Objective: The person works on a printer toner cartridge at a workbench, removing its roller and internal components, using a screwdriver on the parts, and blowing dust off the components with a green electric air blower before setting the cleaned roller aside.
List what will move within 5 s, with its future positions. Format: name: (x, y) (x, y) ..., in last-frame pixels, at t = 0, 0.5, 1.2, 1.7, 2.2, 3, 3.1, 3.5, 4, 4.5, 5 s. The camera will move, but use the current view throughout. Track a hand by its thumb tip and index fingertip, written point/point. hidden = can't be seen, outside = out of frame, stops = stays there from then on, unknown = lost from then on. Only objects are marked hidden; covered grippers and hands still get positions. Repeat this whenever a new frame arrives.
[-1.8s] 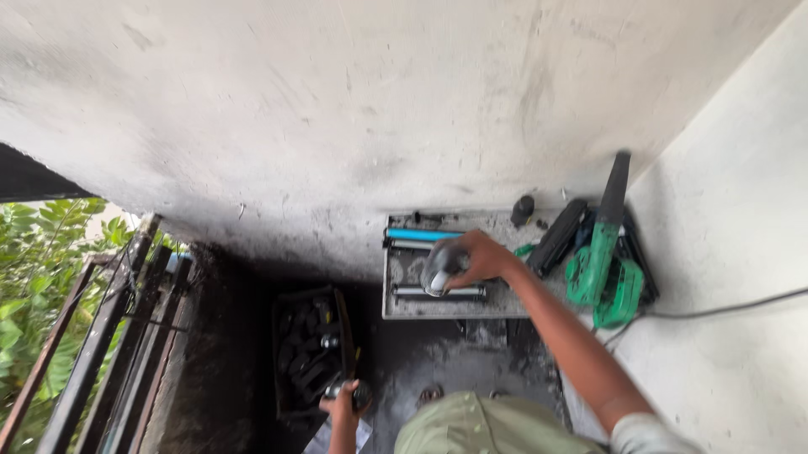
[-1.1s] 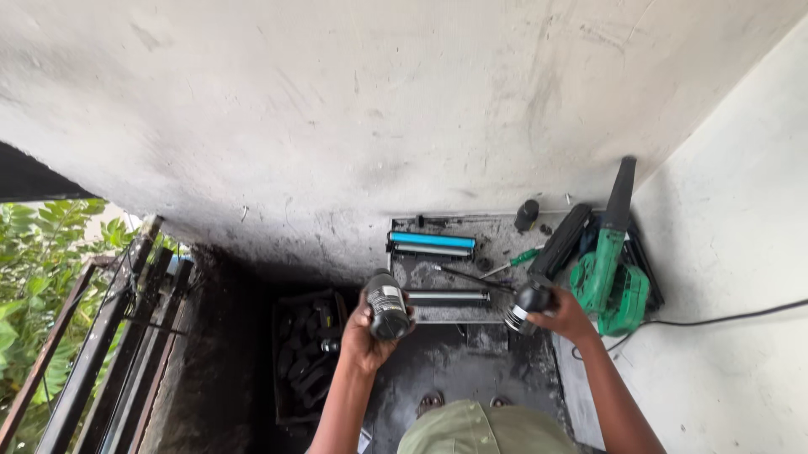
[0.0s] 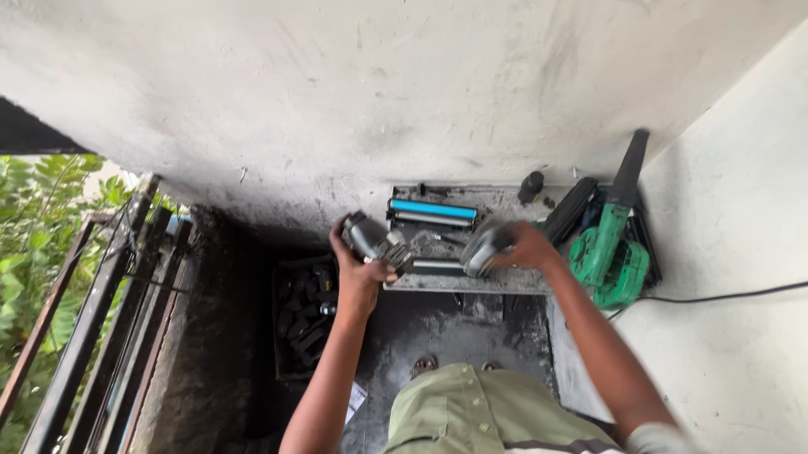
black toner bottle with yellow and white label: (375, 243) (359, 237) (307, 239) (393, 298) (419, 314) (465, 261) (465, 262) (467, 259) (445, 268) (438, 281) (424, 291)
black toner bottle with white label: (487, 250) (491, 276) (534, 241) (501, 198) stops
flat black bottle cap: (369, 256) (326, 231) (255, 242) (388, 289) (419, 305) (474, 253) (477, 249) (477, 248) (513, 227) hidden hidden
left hand: (383, 267)/(347, 222) (377, 261)/(323, 228) (316, 231)/(273, 221) (412, 316)/(382, 281) (429, 329)/(412, 296) (478, 276)/(464, 246) (477, 277)/(464, 245) (477, 281)/(465, 248) (463, 289)/(447, 255) (457, 303)/(440, 263) (441, 307)/(426, 273)
right hand: (489, 272)/(476, 236) (500, 290)/(497, 256) (524, 256)/(538, 231) (488, 210)/(509, 196) (497, 212)/(521, 191) (474, 265)/(463, 242) (470, 260)/(469, 232) (478, 272)/(466, 233) (497, 230)/(503, 227) (447, 260)/(443, 259) (508, 259)/(507, 251)

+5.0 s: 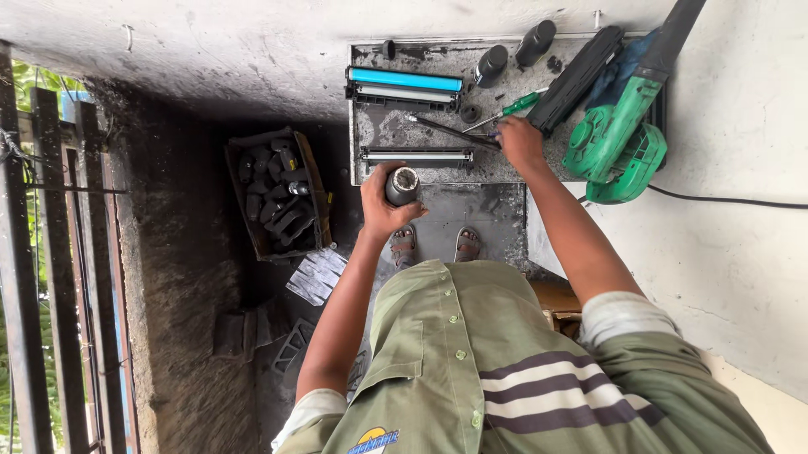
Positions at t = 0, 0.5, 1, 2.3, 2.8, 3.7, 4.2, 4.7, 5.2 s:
black toner bottle with yellow and white label: (401, 187) (412, 181) (447, 175) (446, 170) (453, 171) (408, 182) (408, 198) (427, 164) (444, 125)
black pointed nozzle cap: (470, 113) (470, 113) (470, 113) (470, 113) (470, 113) (470, 113) (467, 113) (444, 142) (453, 130)
small purple-handled screwdriver: (494, 134) (484, 149) (466, 179) hidden (457, 179) (511, 149) (530, 144) stops
left hand: (422, 204)/(403, 166) (432, 200)/(414, 160) (462, 201)/(455, 152) (464, 191)/(453, 144) (474, 186)/(455, 146) (430, 194)/(403, 159) (430, 211)/(403, 176) (443, 179)/(421, 144) (463, 145)/(426, 101)
right hand: (495, 133)/(495, 124) (508, 127)/(513, 111) (484, 178)/(476, 164) (481, 163)/(474, 158) (458, 162)/(470, 167) (514, 143)/(518, 135) (460, 122)/(466, 98) (459, 154)/(442, 130) (450, 134)/(445, 98)

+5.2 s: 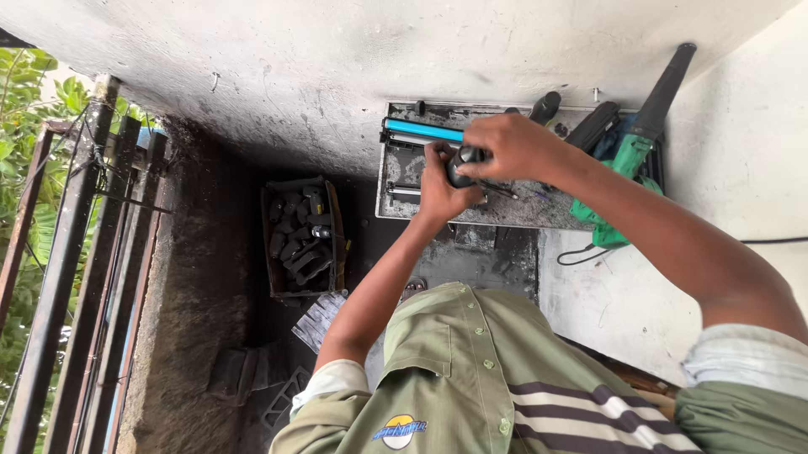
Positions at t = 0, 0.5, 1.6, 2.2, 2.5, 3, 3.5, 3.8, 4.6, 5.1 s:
black toner bottle with yellow and white label: (461, 170) (460, 161) (472, 181) (471, 184) (473, 185) (477, 180) (478, 194) (476, 201) (558, 170) (518, 207)
black pointed nozzle cap: (468, 155) (470, 149) (484, 170) (485, 173) (486, 173) (504, 152) (505, 167) (505, 176) (619, 135) (652, 150)
left hand: (477, 189)/(446, 149) (482, 182)/(441, 140) (497, 190)/(453, 155) (492, 203)/(452, 160) (486, 184)/(451, 166) (479, 223)/(452, 170) (477, 235)/(451, 186) (475, 237)/(448, 186) (369, 317)/(345, 304) (373, 303)/(355, 291)
right hand: (465, 174)/(463, 144) (467, 176)/(459, 103) (473, 183)/(500, 135) (477, 185)/(500, 138) (470, 184)/(502, 135) (475, 185)/(522, 135) (471, 213)/(525, 144) (467, 220)/(523, 158) (529, 215)/(543, 161) (531, 225)/(536, 176)

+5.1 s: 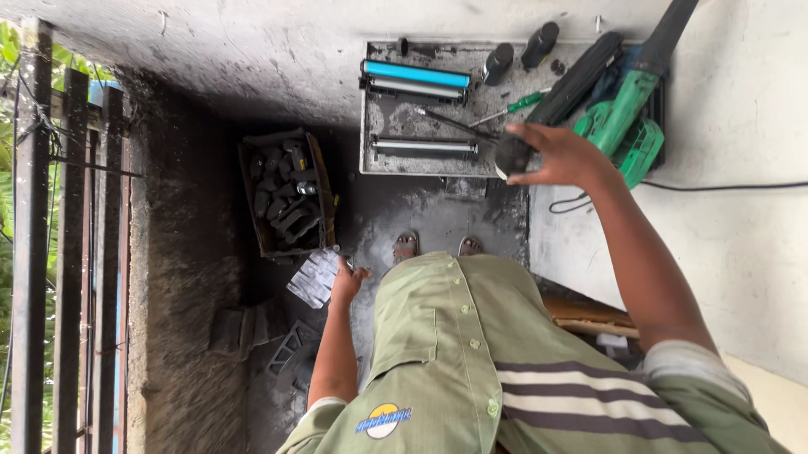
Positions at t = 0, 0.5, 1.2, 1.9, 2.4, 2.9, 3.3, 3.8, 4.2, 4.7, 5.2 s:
black toner bottle with yellow and white label: (511, 156) (619, 144) (678, 205) (569, 124) (471, 149) (468, 150) (464, 151) (456, 149) (454, 146) (452, 147) (448, 159)
toner cartridge half with grey roller: (424, 148) (424, 148) (413, 143) (377, 143) (401, 144) (416, 141) (418, 140) (401, 156) (394, 162) (386, 166) (384, 168)
black pointed nozzle cap: (655, 90) (693, 108) (763, 185) (639, 123) (470, 143) (469, 145) (460, 147) (428, 159) (425, 159) (425, 165) (426, 180)
left hand: (366, 260)/(347, 248) (372, 199)/(354, 170) (384, 168)/(390, 130) (373, 204)/(365, 182) (405, 206)/(389, 202) (427, 212)/(408, 198) (434, 206)/(406, 180) (438, 208)/(411, 172) (439, 210)/(414, 172) (439, 207)/(415, 170) (439, 214)/(416, 170)
right hand: (524, 176)/(530, 122) (600, 151)/(568, 121) (557, 225)/(594, 173) (539, 162)/(563, 113) (444, 153)/(469, 104) (481, 135)/(492, 133) (469, 113)/(444, 133) (449, 125)/(476, 119) (444, 126)/(474, 113) (440, 132)/(471, 111) (436, 150)/(468, 121)

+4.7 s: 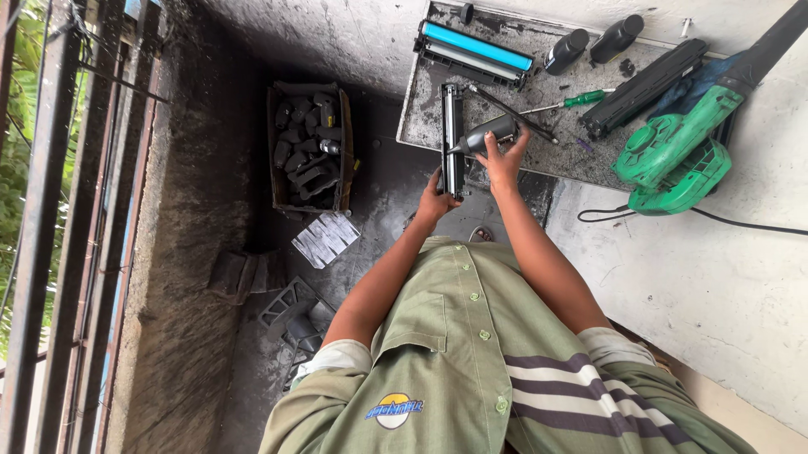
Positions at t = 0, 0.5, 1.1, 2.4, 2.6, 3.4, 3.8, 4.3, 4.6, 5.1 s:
black toner bottle with yellow and white label: (492, 134) (486, 146) (485, 155) (488, 108) (488, 102) (489, 90) (489, 85) (489, 79) (486, 83) (480, 102)
black pointed nozzle cap: (460, 148) (458, 163) (457, 172) (459, 122) (460, 116) (461, 103) (462, 98) (463, 95) (461, 98) (457, 121)
right hand: (483, 116)/(520, 100) (475, 134)/(514, 109) (474, 147)/(508, 120) (476, 92)/(520, 66) (477, 87)/(520, 60) (475, 70)/(523, 44) (475, 65)/(523, 38) (470, 60)/(520, 26) (468, 66)/(515, 31) (463, 96)/(500, 61)

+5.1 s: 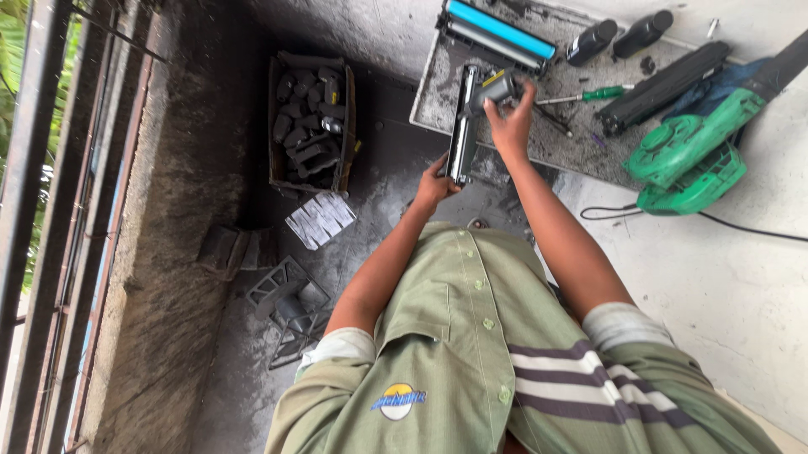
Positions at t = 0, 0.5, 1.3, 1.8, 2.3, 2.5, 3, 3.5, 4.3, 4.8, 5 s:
black toner bottle with yellow and white label: (496, 90) (489, 120) (487, 141) (488, 131) (491, 106) (493, 99) (500, 75) (502, 67) (503, 65) (498, 78) (490, 91)
black pointed nozzle cap: (471, 107) (465, 136) (460, 157) (464, 147) (468, 123) (470, 115) (476, 92) (476, 83) (477, 81) (474, 94) (468, 108)
right hand: (479, 82)/(520, 49) (474, 111)/(513, 80) (471, 138)/(507, 108) (473, 129)/(511, 98) (476, 101)/(519, 68) (478, 93)/(522, 59) (481, 62)/(530, 25) (481, 49)/(532, 13) (484, 50)/(533, 13) (479, 72)/(520, 34) (474, 89)/(511, 53)

